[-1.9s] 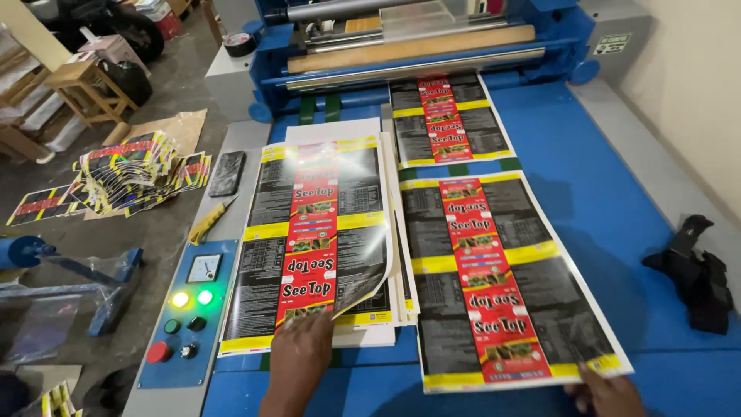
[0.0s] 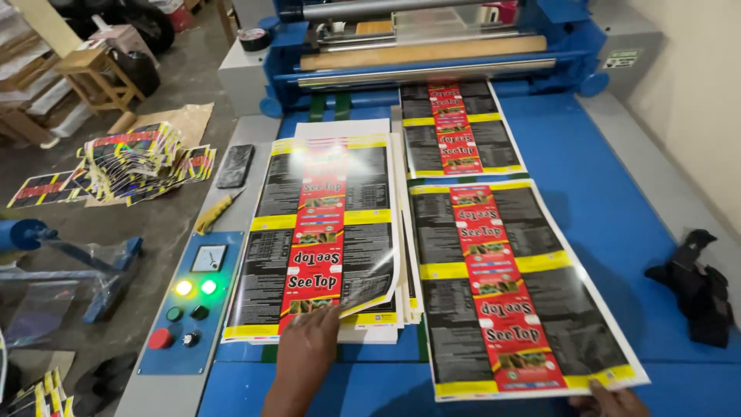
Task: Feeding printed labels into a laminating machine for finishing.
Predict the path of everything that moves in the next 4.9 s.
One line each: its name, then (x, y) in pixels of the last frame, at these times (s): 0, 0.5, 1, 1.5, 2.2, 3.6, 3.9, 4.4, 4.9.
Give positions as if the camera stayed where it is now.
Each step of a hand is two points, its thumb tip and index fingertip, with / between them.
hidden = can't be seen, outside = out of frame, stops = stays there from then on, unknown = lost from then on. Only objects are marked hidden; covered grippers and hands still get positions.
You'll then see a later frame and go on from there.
printed SeeTop label sheet: (496, 276) (479, 214) (462, 121) (462, 121) (462, 121) hidden hidden hidden hidden
printed SeeTop label sheet: (320, 229) (327, 222) (393, 261) (484, 278) (488, 248) (468, 105) stops
printed SeeTop label sheet: hidden hidden (273, 224) (273, 224) (320, 224) (476, 264) (511, 285) (481, 231) (442, 114)
printed SeeTop label sheet: hidden hidden hidden hidden hidden (319, 225) (318, 225) (321, 227) (356, 247)
left hand: (334, 321)/(335, 309) (331, 319)/(334, 301) (446, 368)/(444, 345) (356, 322)/(342, 290) (339, 327)/(338, 316) (359, 345)/(350, 306) (332, 324)/(334, 311) (337, 323)/(336, 316) (415, 349)/(413, 332)
right hand: (587, 378)/(582, 369) (550, 308)/(547, 297) (469, 352)/(458, 352) (585, 383)/(580, 379) (561, 346)/(554, 353) (578, 369)/(574, 376) (617, 398)/(616, 385) (560, 308)/(553, 312) (474, 354)/(465, 337)

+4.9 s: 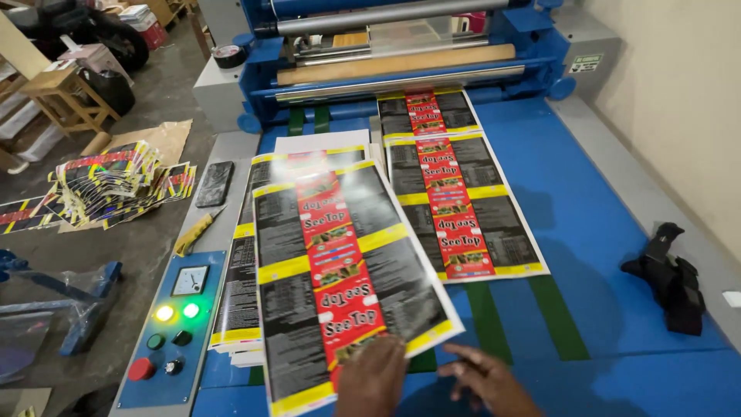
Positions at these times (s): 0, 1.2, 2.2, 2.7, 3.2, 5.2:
printed SeeTop label sheet: (338, 264) (482, 287) (429, 140) (429, 140) (429, 140) hidden
printed SeeTop label sheet: (241, 255) (304, 246) (337, 272) (431, 283) (488, 289) (432, 114)
printed SeeTop label sheet: hidden hidden (256, 254) (256, 254) (303, 241) (483, 286)
left hand: (403, 362)/(400, 345) (329, 335)/(330, 328) (437, 352)/(435, 340) (370, 344)/(347, 302) (329, 331)/(328, 323) (327, 336)/(327, 322)
right hand: (463, 362)/(453, 346) (578, 366)/(569, 364) unknown

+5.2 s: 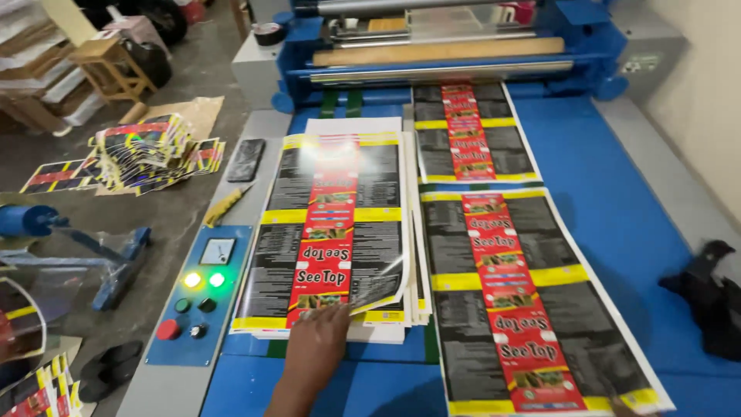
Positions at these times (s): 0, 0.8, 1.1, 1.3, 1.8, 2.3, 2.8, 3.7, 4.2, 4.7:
printed SeeTop label sheet: (507, 287) (509, 135) (509, 135) (509, 135) (509, 135) (509, 135) (509, 135) hidden hidden hidden
printed SeeTop label sheet: (328, 225) (376, 241) (440, 261) (455, 271) (515, 292) (497, 247) (493, 129) stops
printed SeeTop label sheet: hidden (300, 235) (300, 235) (300, 235) (348, 222) (346, 229) (386, 266) (513, 292) (505, 276) (487, 133)
printed SeeTop label sheet: hidden hidden hidden hidden hidden hidden (267, 248) (267, 248) (329, 223) (338, 234)
left hand: (344, 321)/(345, 306) (399, 338)/(398, 320) (452, 373)/(450, 345) (393, 335)/(389, 314) (347, 333)/(342, 307) (347, 325)/(346, 318) (419, 353)/(419, 333) (355, 341)/(340, 304) (336, 319)/(335, 312) (358, 333)/(359, 321)
right hand: (599, 393)/(592, 390) (491, 356)/(482, 338) (485, 351)/(477, 350) (539, 368)/(531, 372) outside/(603, 406) (565, 343)/(556, 345) (496, 360)/(490, 344) outside/(615, 410) (585, 394)/(580, 386) (542, 356)/(539, 341)

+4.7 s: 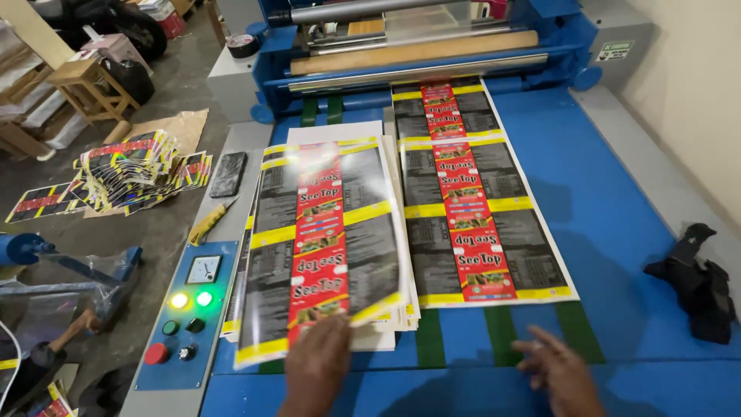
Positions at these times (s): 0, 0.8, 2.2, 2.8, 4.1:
printed SeeTop label sheet: (320, 237) (466, 275) (450, 138) stops
printed SeeTop label sheet: (234, 307) (234, 307) (360, 278) (468, 285) (452, 133)
printed SeeTop label sheet: hidden hidden (256, 260) (256, 260) (324, 248)
left hand: (348, 334)/(348, 322) (347, 348)/(325, 302) (414, 379)/(415, 364) (352, 341)/(334, 304) (352, 347)/(354, 331)
right hand: (534, 343)/(530, 329) (592, 382)/(584, 369) (481, 375)/(473, 352) (586, 391)/(579, 382) (532, 349)/(527, 333)

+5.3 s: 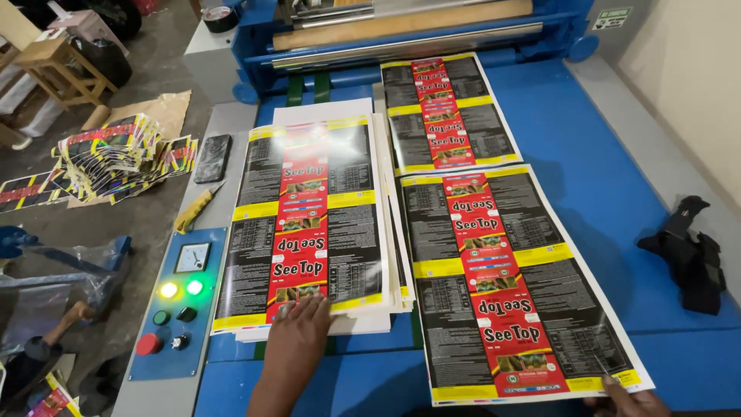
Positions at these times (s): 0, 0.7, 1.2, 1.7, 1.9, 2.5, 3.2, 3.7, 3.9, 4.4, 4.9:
printed SeeTop label sheet: (493, 273) (447, 110) (447, 110) (447, 110) (447, 110) (447, 110) (447, 110) hidden hidden hidden hidden
printed SeeTop label sheet: (301, 215) (303, 222) (372, 262) (473, 264) (495, 269) (474, 222) (445, 112) stops
printed SeeTop label sheet: hidden hidden (302, 214) (302, 214) (302, 214) (303, 219) (377, 263) (482, 268) (500, 275) (481, 238) (442, 98)
left hand: (329, 319)/(324, 300) (324, 316)/(324, 299) (438, 369)/(436, 343) (351, 329)/(328, 285) (345, 325)/(328, 294) (323, 312)/(324, 301) (441, 372)/(437, 345) (349, 336)/(329, 295) (329, 325)/(327, 302) (341, 317)/(330, 299) (320, 288)/(320, 278)
right hand: (602, 379)/(600, 363) (556, 307)/(554, 295) (478, 334)/(471, 330) (589, 366)/(586, 351) (605, 378)/(600, 363) (560, 303)/(554, 299) (489, 338)/(481, 336) (593, 368)/(591, 353) (594, 372)/(591, 357) (570, 320)/(563, 319) (533, 331)/(527, 314)

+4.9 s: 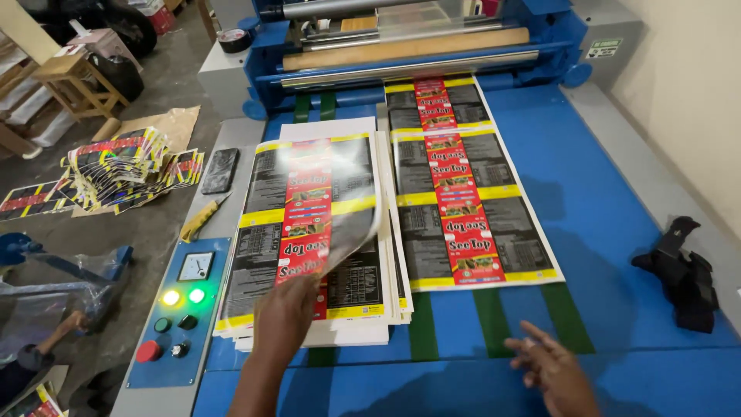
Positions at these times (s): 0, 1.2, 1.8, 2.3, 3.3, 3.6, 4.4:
printed SeeTop label sheet: (307, 214) (489, 285) (462, 220) (418, 94) stops
printed SeeTop label sheet: (353, 284) (302, 224) (305, 223) (357, 252) (488, 282) (470, 237) (454, 173)
printed SeeTop label sheet: hidden hidden hidden (254, 231) (305, 221) (307, 222) (367, 260)
left hand: (318, 294)/(319, 284) (317, 324)/(319, 308) (313, 313)/(313, 302) (410, 355)/(412, 340) (326, 321)/(326, 309) (327, 320)/(326, 313) (417, 369)/(421, 359)
right hand: (527, 343)/(521, 326) (614, 399)/(608, 390) (556, 297)/(552, 293) (448, 357)/(439, 335) (591, 388)/(585, 377) (555, 318)/(551, 317) (454, 360)/(450, 337)

